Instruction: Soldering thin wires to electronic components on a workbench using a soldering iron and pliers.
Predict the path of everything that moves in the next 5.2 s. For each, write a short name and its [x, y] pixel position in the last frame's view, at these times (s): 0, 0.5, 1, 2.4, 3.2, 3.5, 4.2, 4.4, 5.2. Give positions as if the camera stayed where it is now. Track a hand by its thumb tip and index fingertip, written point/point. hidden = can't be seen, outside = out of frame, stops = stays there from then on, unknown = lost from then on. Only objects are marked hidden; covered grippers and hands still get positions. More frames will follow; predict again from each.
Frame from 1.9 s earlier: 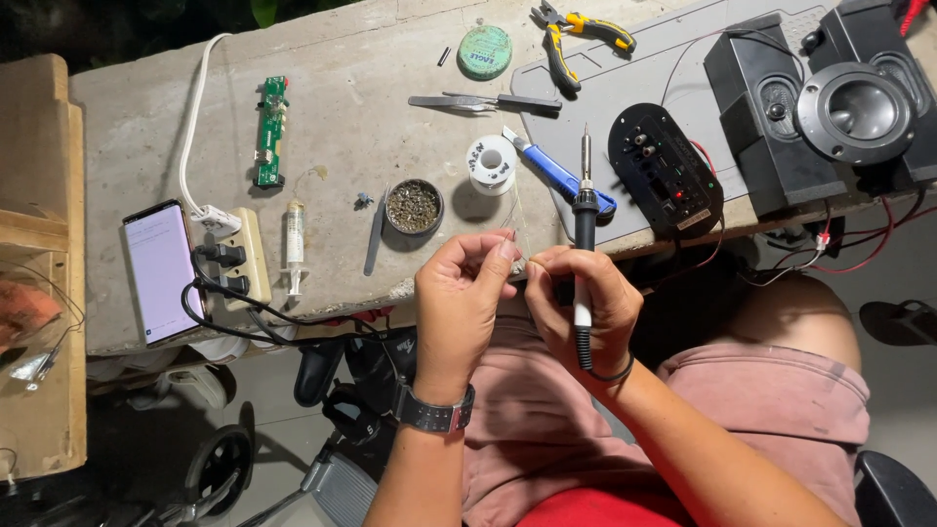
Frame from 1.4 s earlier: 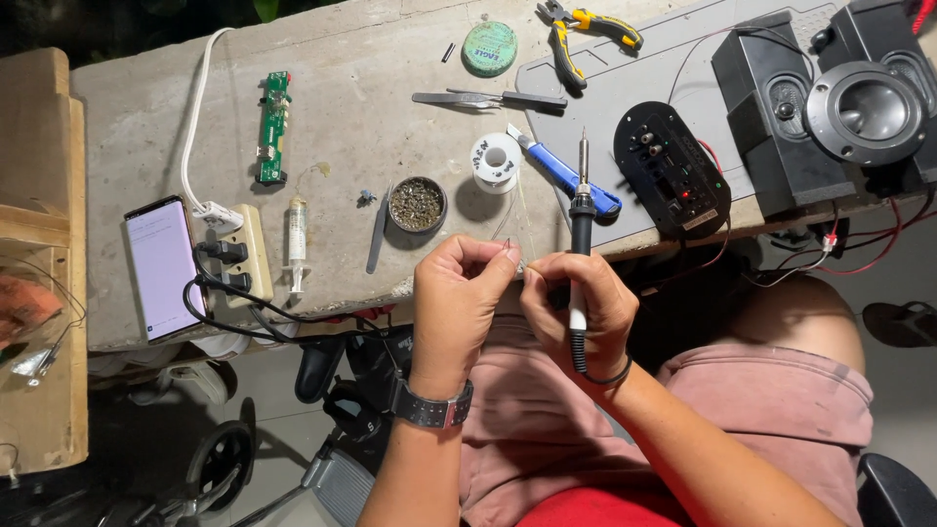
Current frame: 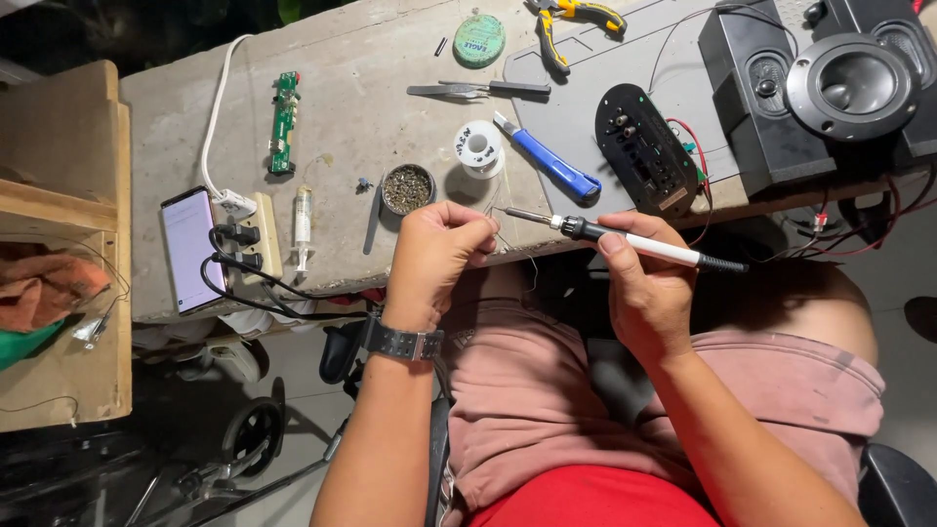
black and white soldering iron: [624, 239] [621, 240] [622, 239] [620, 241] [617, 240] [620, 240] [630, 253] [598, 258] [617, 245]
right hand: [608, 232]/[609, 219] [605, 232]/[608, 218] [606, 232]/[606, 218] [605, 234]/[607, 220] [605, 233]/[604, 220] [607, 233]/[608, 219] [611, 251]/[609, 231] [571, 263]/[575, 240] [615, 235]/[605, 221]

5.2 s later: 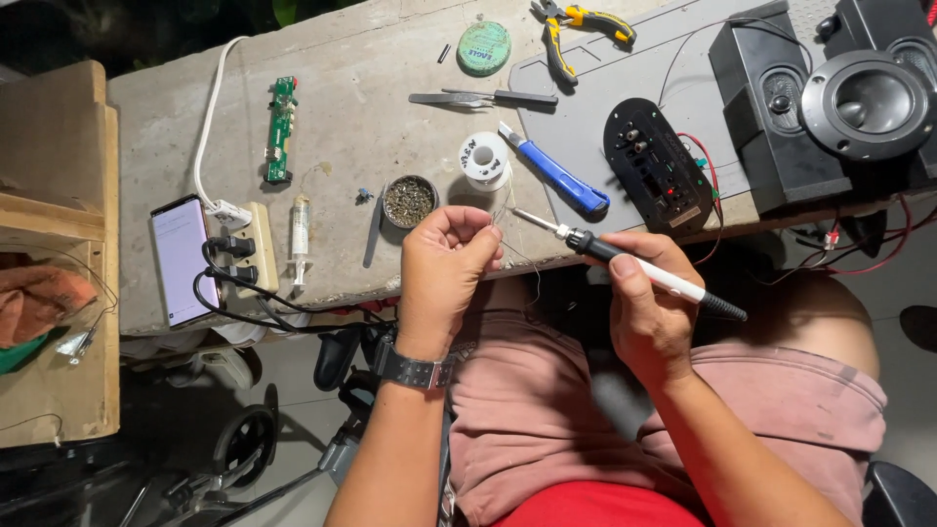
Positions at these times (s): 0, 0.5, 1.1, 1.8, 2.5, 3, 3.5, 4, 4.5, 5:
black and white soldering iron: [627, 262] [623, 262] [622, 263] [622, 263] [622, 263] [618, 264] [549, 258] [613, 280] [578, 319] [603, 306]
thin wire: [529, 262] [530, 261] [531, 262] [530, 262] [530, 263] [532, 270] [515, 262] [554, 281] [521, 317] [406, 304]
left hand: [497, 228]/[487, 220] [497, 229]/[488, 220] [498, 229]/[488, 221] [496, 229]/[478, 216] [497, 230]/[479, 215] [498, 231]/[476, 215] [502, 231]/[481, 213] [485, 273]/[474, 216] [509, 309]/[513, 300] [375, 242]/[393, 233]
right hand: [626, 252]/[615, 237] [618, 253]/[611, 239] [610, 253]/[602, 242] [611, 252]/[603, 239] [611, 253]/[602, 240] [586, 272]/[578, 261] [511, 263]/[512, 255] [557, 291]/[576, 287] [531, 325]/[547, 326] [556, 318]/[570, 315]

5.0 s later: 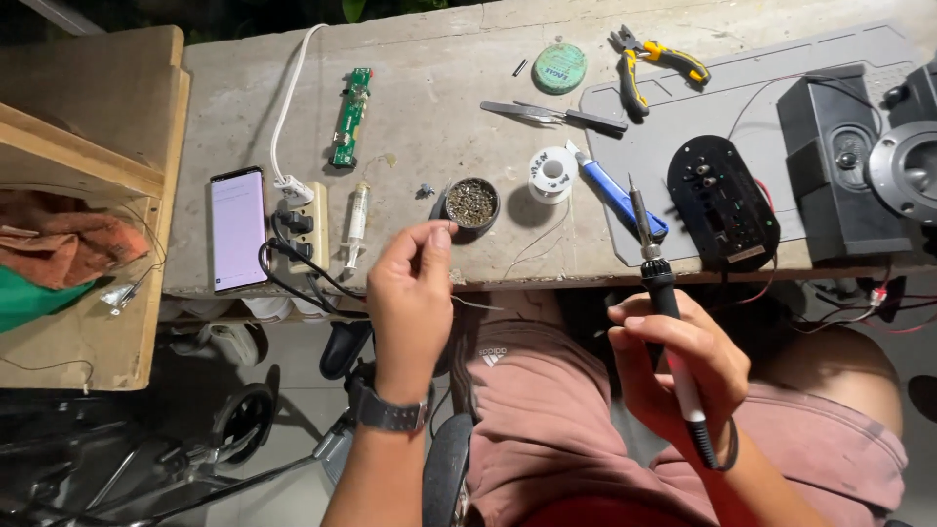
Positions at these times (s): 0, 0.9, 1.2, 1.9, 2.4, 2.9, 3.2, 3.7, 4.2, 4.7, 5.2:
black and white soldering iron: [671, 325] [596, 244] [587, 242] [558, 237] [574, 233] [702, 294] [695, 296] stops
thin wire: [461, 300] [446, 288] [447, 290] [438, 288] hidden hidden hidden [542, 306] stops
left hand: [441, 236]/[457, 230] [440, 210]/[438, 203] [444, 215]/[443, 209] [420, 212]/[420, 206] [428, 238]/[432, 246] [538, 252]/[532, 261] [543, 245]/[535, 254] [539, 237]/[534, 246] stops
right hand: [619, 331]/[636, 329] [566, 246]/[572, 221] [551, 236]/[558, 220] [519, 228]/[527, 219] [542, 220]/[543, 203] [693, 277]/[683, 273] [682, 275]/[675, 275] [670, 276]/[667, 275] stops

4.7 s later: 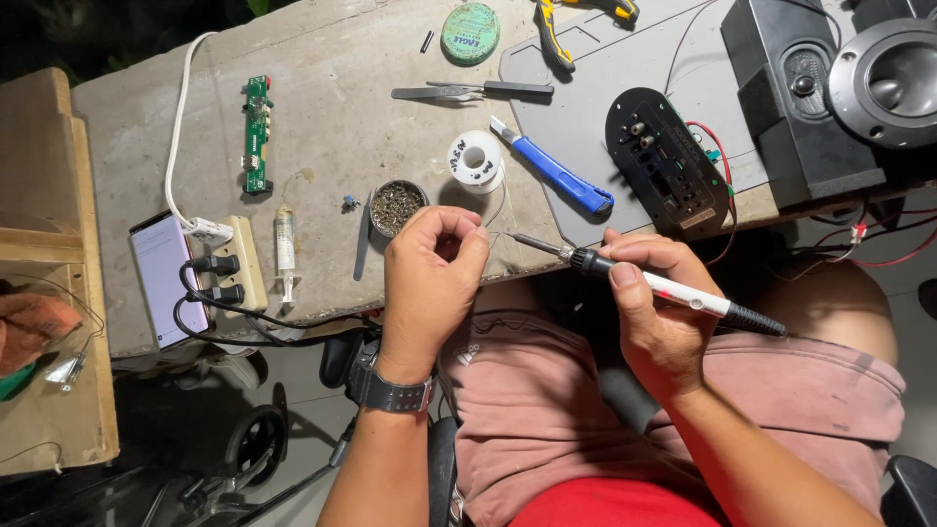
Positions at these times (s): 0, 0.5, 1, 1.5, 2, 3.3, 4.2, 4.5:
right hand: [616, 262]/[614, 259] [617, 262]/[614, 258] [618, 261]/[615, 258] [627, 259]/[622, 254] [626, 261]/[623, 253] [622, 260]/[619, 253] [634, 254]/[629, 250] [632, 253]/[628, 248]

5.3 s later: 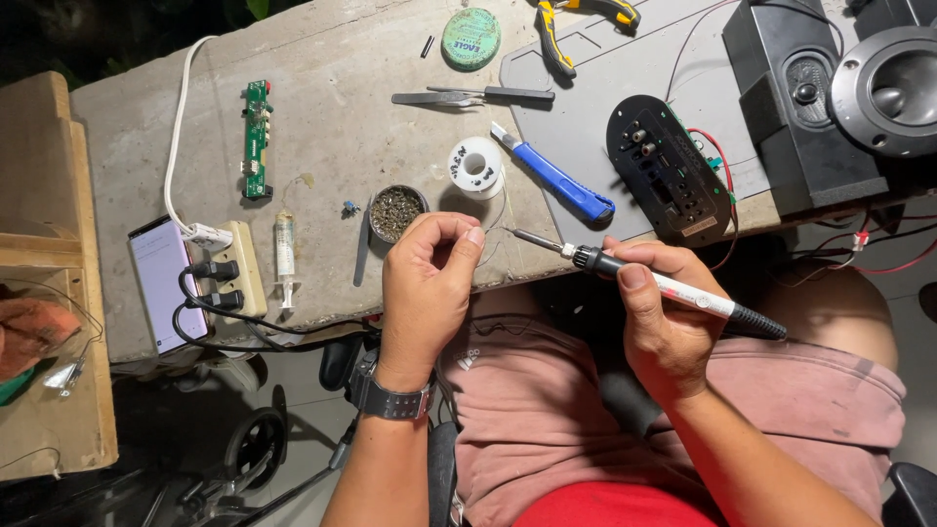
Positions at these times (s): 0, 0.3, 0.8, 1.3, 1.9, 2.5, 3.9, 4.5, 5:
black and white soldering iron: [646, 280] [647, 279] [642, 280] [659, 284] [641, 286] [638, 286] [640, 298] [648, 262] [664, 318]
thin wire: [489, 316] [489, 316] [487, 317] [485, 318] hidden hidden hidden [443, 334] [553, 367]
left hand: [476, 231]/[476, 247] [475, 230]/[475, 248] [475, 229]/[475, 247] [469, 234]/[472, 242] [467, 255]/[466, 256] [467, 253]/[466, 254] [447, 253]/[448, 258] [412, 288]/[418, 286] [544, 361]/[564, 326]
right hand: [628, 262]/[625, 256] [635, 262]/[627, 256] [628, 263]/[624, 258] [642, 275]/[638, 258] [629, 272]/[621, 261] [627, 272]/[619, 262] [605, 280]/[611, 271] [624, 266]/[634, 238] [694, 373]/[691, 314]

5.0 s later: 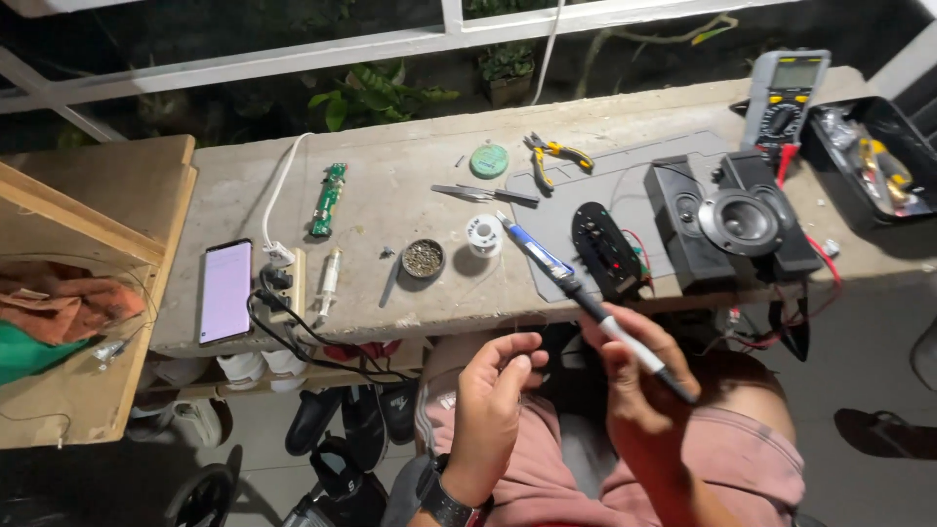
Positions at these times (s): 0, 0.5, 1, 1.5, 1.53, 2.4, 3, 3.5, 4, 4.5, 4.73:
black and white soldering iron: [600, 316] [552, 395] [513, 405] [406, 352] [407, 349] [353, 296] [368, 260] stops
thin wire: [527, 366] [552, 385] [578, 405] [603, 425] [606, 416] [567, 360] [550, 350] [522, 334] [502, 344] [516, 363] [533, 369]
left hand: [522, 358]/[537, 338] [559, 375]/[576, 392] [531, 391]/[550, 403] [424, 341]/[440, 363] [421, 341]/[437, 365] [361, 312]/[351, 305] [373, 273]/[363, 265] [374, 287]/[368, 271] [450, 322]/[459, 318] [512, 352]/[515, 339] [535, 350]/[537, 345]
right hand: [617, 349]/[617, 318] [561, 406]/[574, 364] [523, 459]/[511, 476] [625, 386]/[593, 388] [625, 380]/[593, 379] [564, 379]/[538, 385] [546, 368]/[520, 371] [517, 350]/[496, 358] [498, 358]/[476, 368] [517, 388]/[508, 409] [539, 401]/[532, 418]

